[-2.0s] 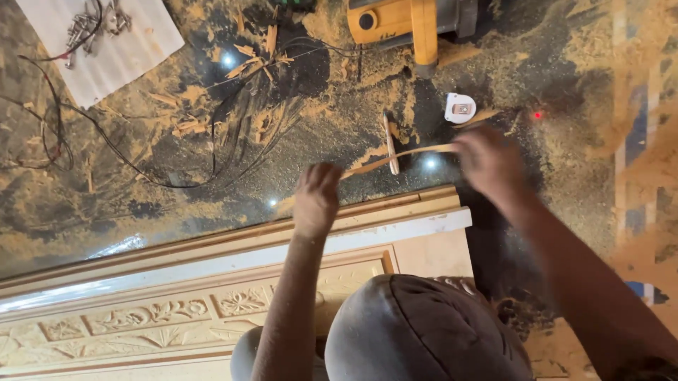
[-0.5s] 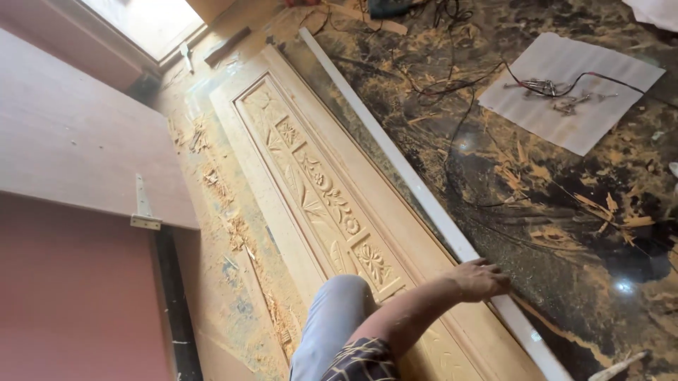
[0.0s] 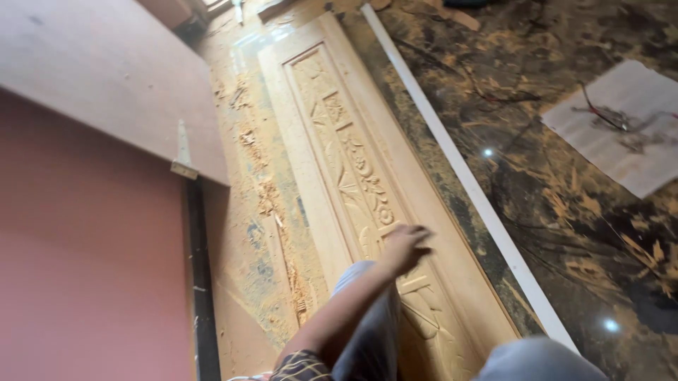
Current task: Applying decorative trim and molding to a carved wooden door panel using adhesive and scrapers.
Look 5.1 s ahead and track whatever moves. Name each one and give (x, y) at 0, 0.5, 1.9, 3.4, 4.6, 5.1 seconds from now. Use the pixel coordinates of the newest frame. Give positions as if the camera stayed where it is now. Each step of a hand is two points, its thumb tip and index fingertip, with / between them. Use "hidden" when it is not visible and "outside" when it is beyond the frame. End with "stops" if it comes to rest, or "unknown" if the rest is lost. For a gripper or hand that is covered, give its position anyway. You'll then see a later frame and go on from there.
green wide-blade chisel: hidden hidden hidden (283, 16) (409, 109) (415, 122)
left hand: (432, 251)/(433, 233) (325, 193)/(314, 188) (277, 47)/(264, 59) (276, 45)/(264, 56) (418, 115)/(421, 116) (427, 126)/(433, 125)

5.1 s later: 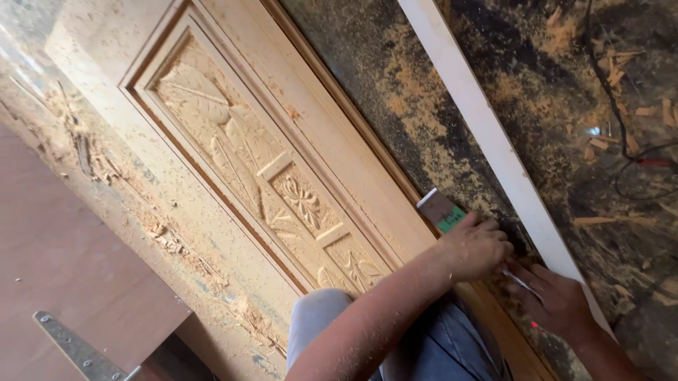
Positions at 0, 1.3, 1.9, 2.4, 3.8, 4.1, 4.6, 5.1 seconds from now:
green wide-blade chisel: (456, 222) (409, 165) (355, 91) (333, 58) outside outside outside outside
left hand: (492, 271)/(498, 252) (485, 200)/(443, 211) (434, 121)/(404, 145) (409, 73)/(378, 112) (333, 67)/(319, 29) (316, 63)/(300, 28) (315, 63)/(300, 29) (315, 70)/(296, 27)
right hand: (507, 282)/(505, 255) (453, 223)/(457, 209) (411, 172)/(414, 154) (387, 134)/(388, 119) (308, 41)/(303, 11) outside/(293, 5) outside outside

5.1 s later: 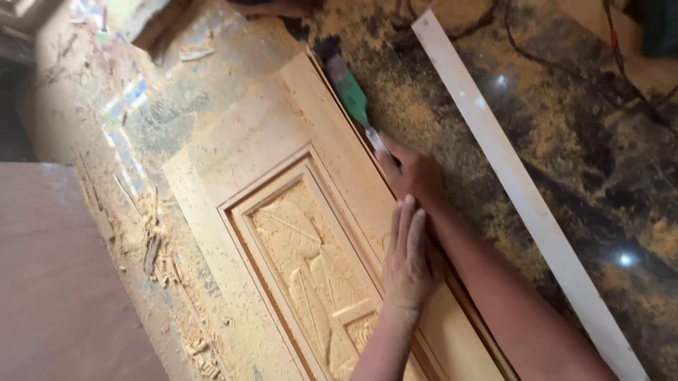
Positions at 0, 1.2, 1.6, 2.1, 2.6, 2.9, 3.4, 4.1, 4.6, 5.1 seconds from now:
green wide-blade chisel: (356, 106) (465, 133) (495, 288) (526, 368) (519, 364) (485, 310) (468, 284) (486, 306) (450, 256) (445, 242)
long thin wood strip: hidden outside (106, 167) stops
left hand: (422, 238)/(418, 206) (121, 163)/(101, 164) (498, 359)/(509, 320) outside/(527, 341) outside/(529, 352) outside/(529, 345) outside/(531, 337) outside/(526, 333) outside/(524, 330) (514, 378)/(509, 316)
right hand: (378, 150)/(382, 131) (491, 227)/(496, 185) (534, 372)/(540, 334) outside outside outside/(528, 363) (508, 349)/(507, 327) outside/(526, 362) (493, 337)/(496, 308) (478, 306)/(479, 273)

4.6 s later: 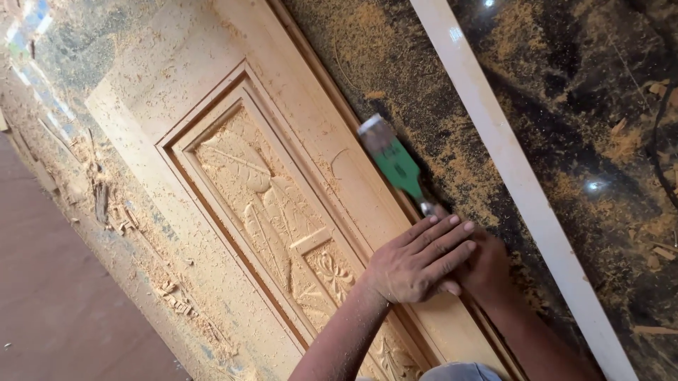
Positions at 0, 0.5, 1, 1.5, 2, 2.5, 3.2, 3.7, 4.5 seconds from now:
green wide-blade chisel: (406, 177) (397, 161) (411, 185) (387, 151) (379, 138) (329, 62) (316, 40) outside (534, 199)
left hand: (462, 287)/(471, 239) (460, 284)/(458, 227) (456, 277)/(446, 219) (457, 281)/(445, 222) (455, 283)/(444, 222) (452, 269)/(433, 213) (456, 273)/(440, 220) (439, 274)/(425, 219) (405, 226)/(417, 199)
right hand: (446, 250)/(449, 223) (430, 221)/(431, 189) (445, 240)/(443, 213) (426, 223)/(428, 192) (408, 189)/(408, 158) (369, 126)/(369, 99) (350, 92)/(351, 66) (320, 58)/(322, 32) (547, 285)/(539, 262)

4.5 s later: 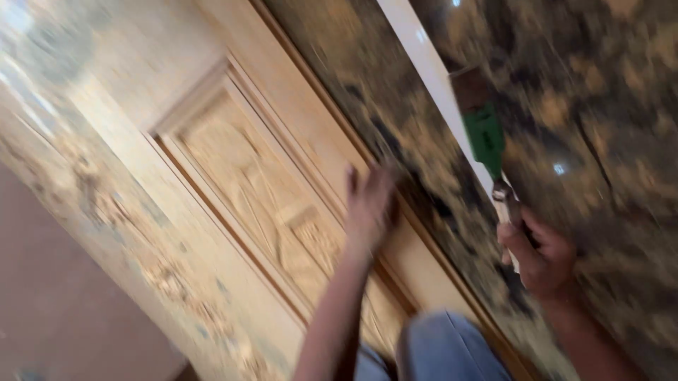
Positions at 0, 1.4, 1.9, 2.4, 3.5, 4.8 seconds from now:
green wide-blade chisel: (490, 153) outside (518, 346) (487, 301) (426, 217) outside
left hand: (384, 191)/(393, 164) outside outside (582, 362)/(543, 348) (418, 295)/(389, 281) (471, 350)/(493, 347)
right hand: (504, 224)/(498, 208) outside outside (527, 356)/(529, 346) (458, 266)/(458, 239) outside

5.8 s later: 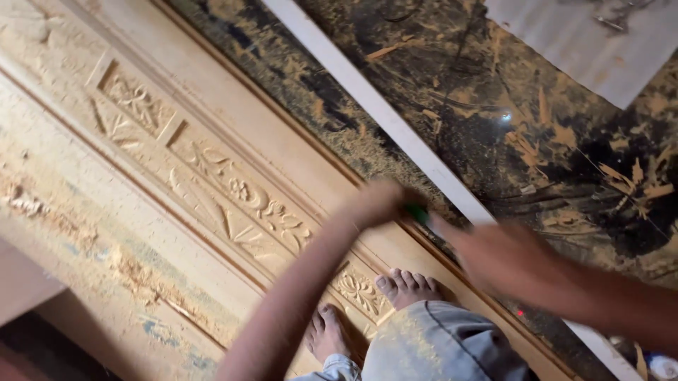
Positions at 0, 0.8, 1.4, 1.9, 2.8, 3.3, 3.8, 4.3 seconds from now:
green wide-blade chisel: (420, 215) (335, 124) (337, 143) (374, 173) (387, 179) (403, 193) (398, 194) (419, 205)
left hand: (422, 220)/(436, 207) (337, 131)/(336, 114) (333, 153)/(346, 139) (376, 178)/(381, 169) (388, 187)/(400, 177) (409, 200)/(408, 196) (403, 196)/(401, 194) (416, 207)/(415, 205)
right hand: (462, 251)/(458, 237) (353, 153)/(356, 135) (342, 158)/(344, 145) (378, 182)/(377, 173) (393, 193)/(399, 182) (408, 209)/(410, 197) (406, 211)/(407, 203) (421, 220)/(423, 211)

